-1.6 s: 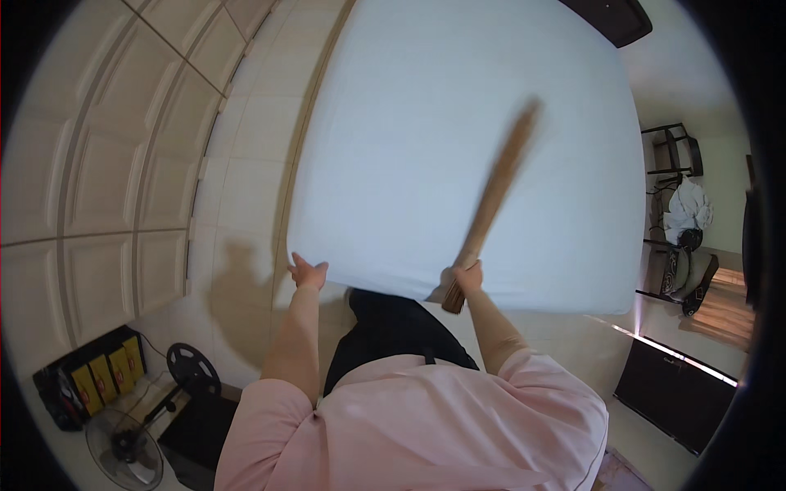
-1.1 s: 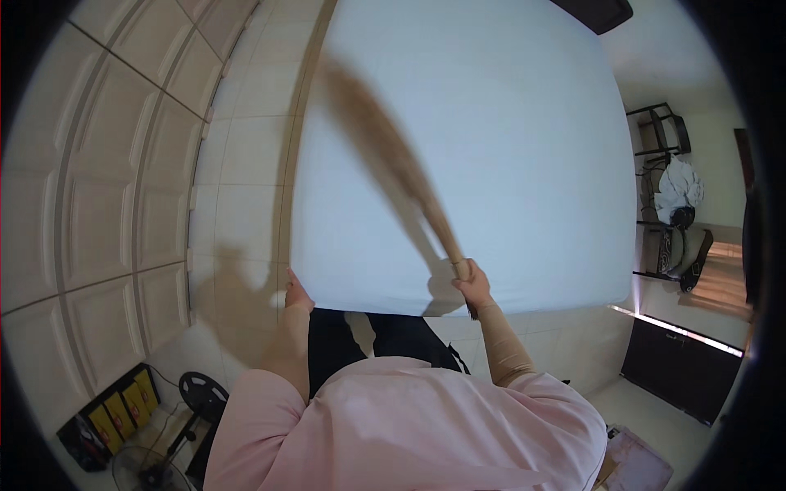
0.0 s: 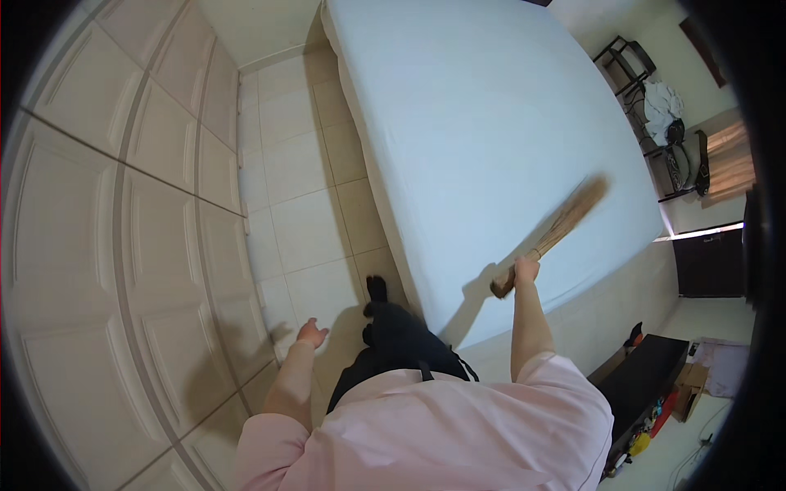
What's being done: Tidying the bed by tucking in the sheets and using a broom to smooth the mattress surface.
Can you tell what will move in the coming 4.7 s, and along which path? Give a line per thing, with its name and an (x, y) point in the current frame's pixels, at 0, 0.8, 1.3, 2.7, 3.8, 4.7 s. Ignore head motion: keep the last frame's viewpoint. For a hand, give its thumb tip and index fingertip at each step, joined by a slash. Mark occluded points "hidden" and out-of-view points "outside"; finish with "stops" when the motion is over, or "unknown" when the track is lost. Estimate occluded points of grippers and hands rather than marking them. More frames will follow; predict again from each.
straw stick broom: (553, 234) (484, 145) (492, 172) (423, 86) (467, 41) (486, 14)
left hand: (328, 330)/(314, 318) (380, 175)/(371, 158) (337, 181)/(317, 187) (335, 113)/(327, 120) (349, 56)/(343, 73) (362, 42)/(331, 42)
right hand: (515, 257)/(520, 259) (485, 223)/(494, 217) (452, 208)/(462, 210) (430, 143)/(443, 139) (453, 74)/(464, 73) (462, 30)/(471, 32)

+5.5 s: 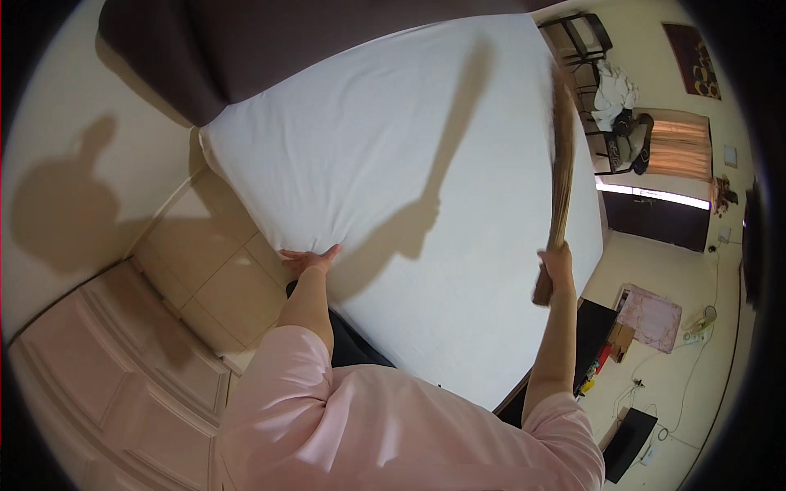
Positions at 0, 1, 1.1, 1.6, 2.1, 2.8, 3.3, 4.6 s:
straw stick broom: (561, 184) (553, 180) (517, 172) (549, 191) (338, 332) (379, 290) (393, 321) (463, 406)
left hand: (339, 247)/(278, 253) (333, 250)/(279, 246) (330, 250)/(278, 244) (321, 249)/(284, 245) (288, 275)/(313, 269) (296, 292)/(320, 285) (351, 309)/(334, 285) (378, 341)/(382, 307)
right hand: (540, 250)/(547, 245) (525, 223)/(531, 220) (504, 222)/(509, 215) (547, 276)/(558, 258) (424, 348)/(416, 334) (407, 370)/(411, 356) (398, 371)/(407, 365) (424, 422)/(421, 428)

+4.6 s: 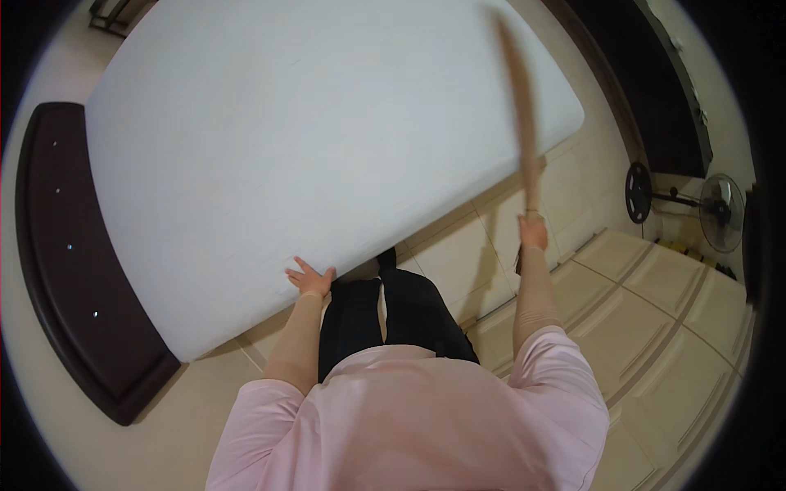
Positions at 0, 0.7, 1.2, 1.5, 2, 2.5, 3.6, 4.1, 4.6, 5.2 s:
straw stick broom: (527, 137) (303, 183) (267, 110) (233, 196) (171, 184) (229, 299) (134, 171) (234, 306) (140, 157) (177, 226)
left hand: (333, 269)/(293, 259) (302, 289)/(275, 287) (264, 316)/(247, 321) (261, 325)/(238, 323) (264, 321)/(241, 314) unknown
right hand: (518, 216)/(532, 218) (394, 239)/(395, 224) (328, 165)/(327, 148) (299, 235)/(296, 216) (236, 187)/(231, 179) (264, 257)/(254, 249) (182, 156)/(172, 143) (253, 251)/(246, 248) (180, 166)/(179, 148) (227, 174)/(215, 165)

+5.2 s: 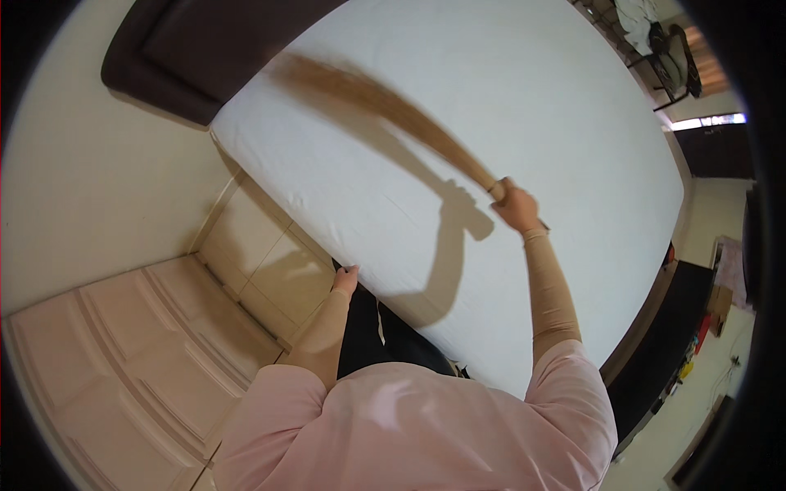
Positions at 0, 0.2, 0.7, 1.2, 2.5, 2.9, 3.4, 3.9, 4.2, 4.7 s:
straw stick broom: (421, 128) (541, 128) (372, 240) (554, 223) (468, 298) (432, 255) (325, 218) (435, 223) (363, 144) (467, 211)
left hand: (356, 264)/(350, 267) (355, 261)/(352, 265) (336, 252)/(346, 265) (341, 249)/(344, 263) (445, 341)/(437, 328) (415, 322)/(403, 312) (371, 287)/(355, 281) (400, 303)/(389, 276) (385, 216)/(362, 186) (425, 296)/(423, 257)
right hand: (496, 204)/(502, 187) (529, 189)/(541, 181) (441, 272)/(439, 260) (516, 264)/(527, 262) (393, 362)/(417, 356) (375, 343)/(389, 337) (354, 325)/(370, 303) (362, 315)/(387, 303) (359, 241)/(378, 225) (395, 303)/(420, 295)

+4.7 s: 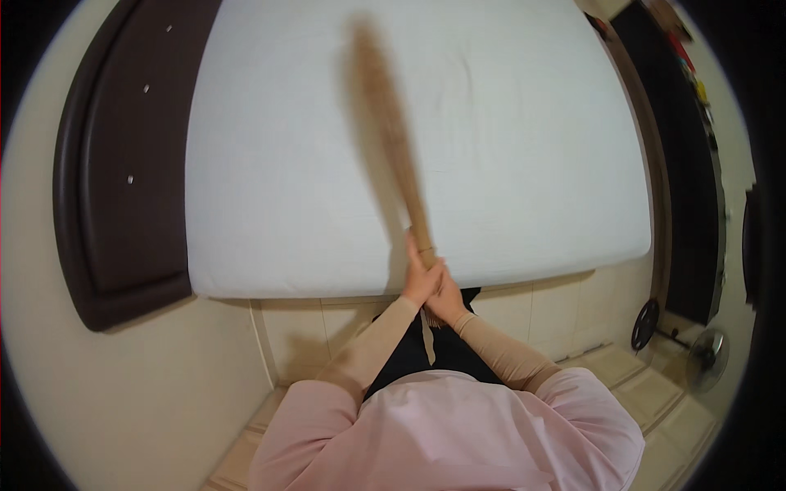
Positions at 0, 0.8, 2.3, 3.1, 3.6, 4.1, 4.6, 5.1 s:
straw stick broom: (402, 169) (520, 220) (636, 282) (663, 238) (645, 240) (664, 171) (640, 176) (650, 128)
left hand: (438, 260)/(408, 234) (536, 302)/(518, 283) (635, 317)/(622, 313) (669, 264)/(663, 265) (647, 236)/(644, 238) (674, 189)/(670, 190) (650, 175)/(652, 180) (664, 127)/(661, 132)
right hand: (421, 286)/(437, 262) (519, 329)/(529, 313) (624, 363)/(630, 356) (675, 305)/(676, 294) (678, 267)/(678, 254) (690, 228)/(688, 217) (688, 195)/(684, 184) (686, 148)/(679, 135)

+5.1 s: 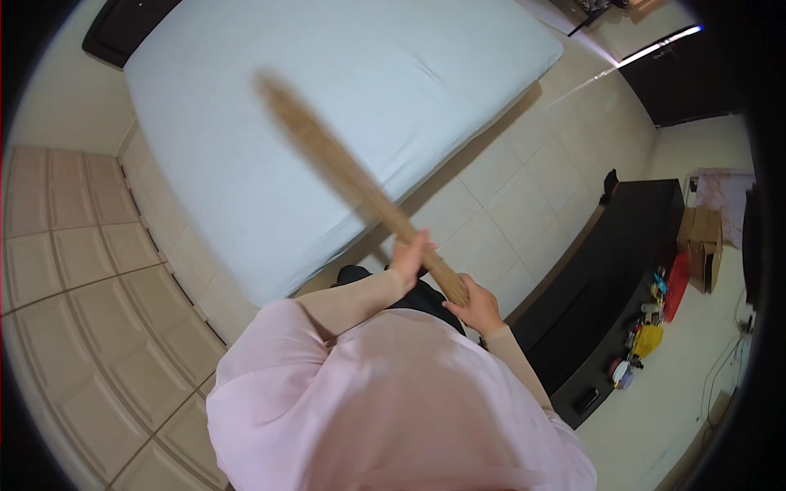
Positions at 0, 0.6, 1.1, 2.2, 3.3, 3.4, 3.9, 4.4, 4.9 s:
straw stick broom: (366, 190) (461, 163) (373, 168) (435, 106) (561, 70) (542, 49) (398, 69) (420, 8) (468, 14)
left hand: (425, 233)/(423, 239) (501, 225)/(478, 219) (436, 187)/(430, 193) (500, 147)/(482, 158) (567, 110)/(552, 103) (556, 97)/(539, 90) (455, 81)/(445, 93) (471, 41)/(462, 46) (503, 41)/(492, 47)
right hand: (446, 306)/(457, 279) (499, 267)/(516, 261) (468, 221)/(475, 203) (527, 162)/(530, 154) (553, 125)/(560, 123) (546, 117)/(552, 110) (488, 93)/(484, 81) (487, 62)/(487, 52) (521, 57)/(521, 55)

